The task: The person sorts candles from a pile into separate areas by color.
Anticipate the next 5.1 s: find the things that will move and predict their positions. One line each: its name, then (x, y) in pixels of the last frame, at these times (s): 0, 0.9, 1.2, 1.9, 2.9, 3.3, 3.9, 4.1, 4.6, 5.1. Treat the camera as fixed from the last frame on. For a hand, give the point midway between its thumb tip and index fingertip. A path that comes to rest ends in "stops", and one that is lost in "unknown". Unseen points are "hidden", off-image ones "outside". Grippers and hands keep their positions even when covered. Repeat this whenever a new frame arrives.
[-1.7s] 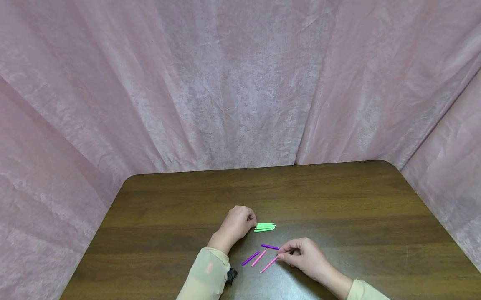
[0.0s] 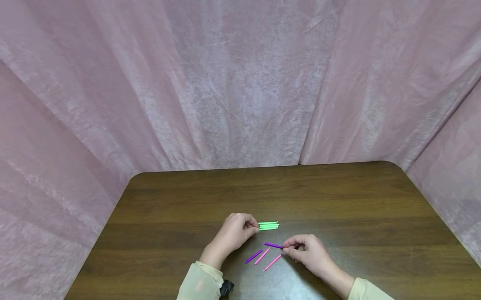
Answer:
purple candle: (274, 246) (274, 246) (274, 246) (274, 245) (274, 244) (274, 245) (275, 244) (276, 243) (283, 240) (287, 241)
left hand: (256, 228) (259, 241) (258, 243) (256, 249) (254, 251) stops
right hand: (281, 248) (281, 246) (281, 246) (281, 247) (283, 248) (282, 248) (282, 246) (285, 246) (290, 243) (294, 242)

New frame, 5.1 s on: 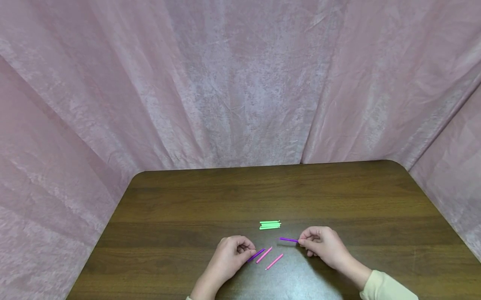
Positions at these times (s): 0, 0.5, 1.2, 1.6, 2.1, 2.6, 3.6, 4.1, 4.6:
purple candle: (289, 240) (291, 239) (294, 239) (298, 236) stops
left hand: (252, 251) (252, 251) (251, 251) (251, 252) (250, 255) (249, 256) stops
right hand: (296, 241) (298, 241) (301, 240) (304, 237) stops

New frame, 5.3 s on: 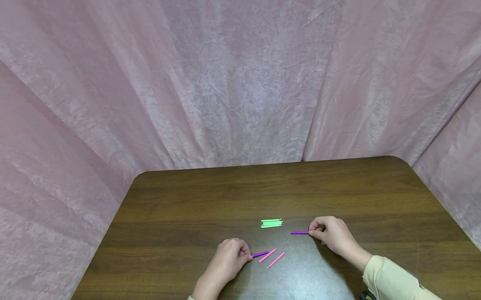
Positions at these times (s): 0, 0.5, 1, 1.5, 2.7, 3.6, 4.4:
purple candle: (260, 254) (260, 254) (259, 252) (265, 246) (285, 238) (295, 234) (300, 234)
left hand: (248, 257) (248, 256) (249, 253) (254, 248) (274, 238) (284, 233) (290, 233)
right hand: (307, 232) (307, 232) (306, 235) (301, 241) (288, 261) stops

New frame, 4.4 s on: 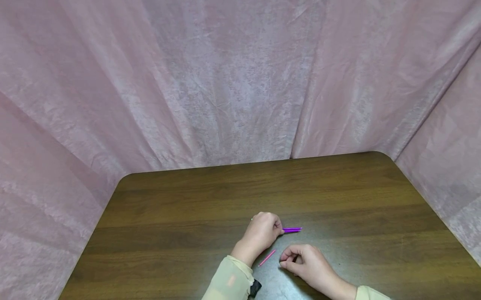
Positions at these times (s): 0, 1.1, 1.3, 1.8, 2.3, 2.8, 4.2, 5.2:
left hand: (280, 231) (280, 232) (280, 231) (274, 233) (266, 241) (262, 244) (247, 254) (246, 254)
right hand: (278, 262) (278, 262) (278, 262) (278, 261) (279, 258) (277, 257) (270, 252) (271, 256)

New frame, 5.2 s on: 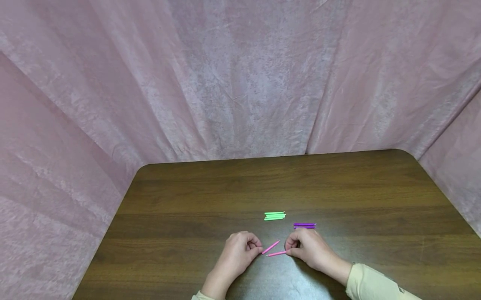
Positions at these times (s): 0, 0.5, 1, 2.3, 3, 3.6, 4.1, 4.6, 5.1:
pink candle: (277, 253) (276, 252) (276, 251) (274, 241) (263, 233) (254, 231) (252, 231) stops
right hand: (284, 251) (284, 250) (284, 250) (282, 240) (271, 233) (261, 230) stops

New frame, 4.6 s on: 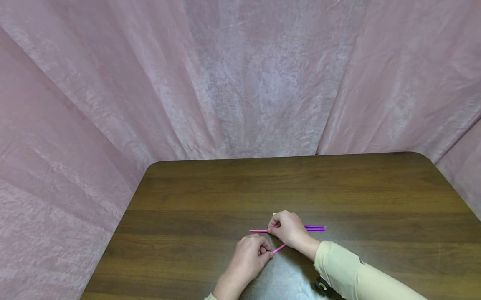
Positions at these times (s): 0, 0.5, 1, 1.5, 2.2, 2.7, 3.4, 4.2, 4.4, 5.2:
pink candle: (280, 248) (280, 248) (280, 248) (280, 248) (280, 248) (281, 250) (274, 244) (262, 236) stops
left hand: (269, 253) (269, 252) (270, 253) (271, 253) (270, 253) (269, 252) (262, 246) (249, 237) stops
right hand: (267, 230) (267, 230) (268, 229) (272, 231) (282, 238) (288, 242) (295, 249) (297, 254) stops

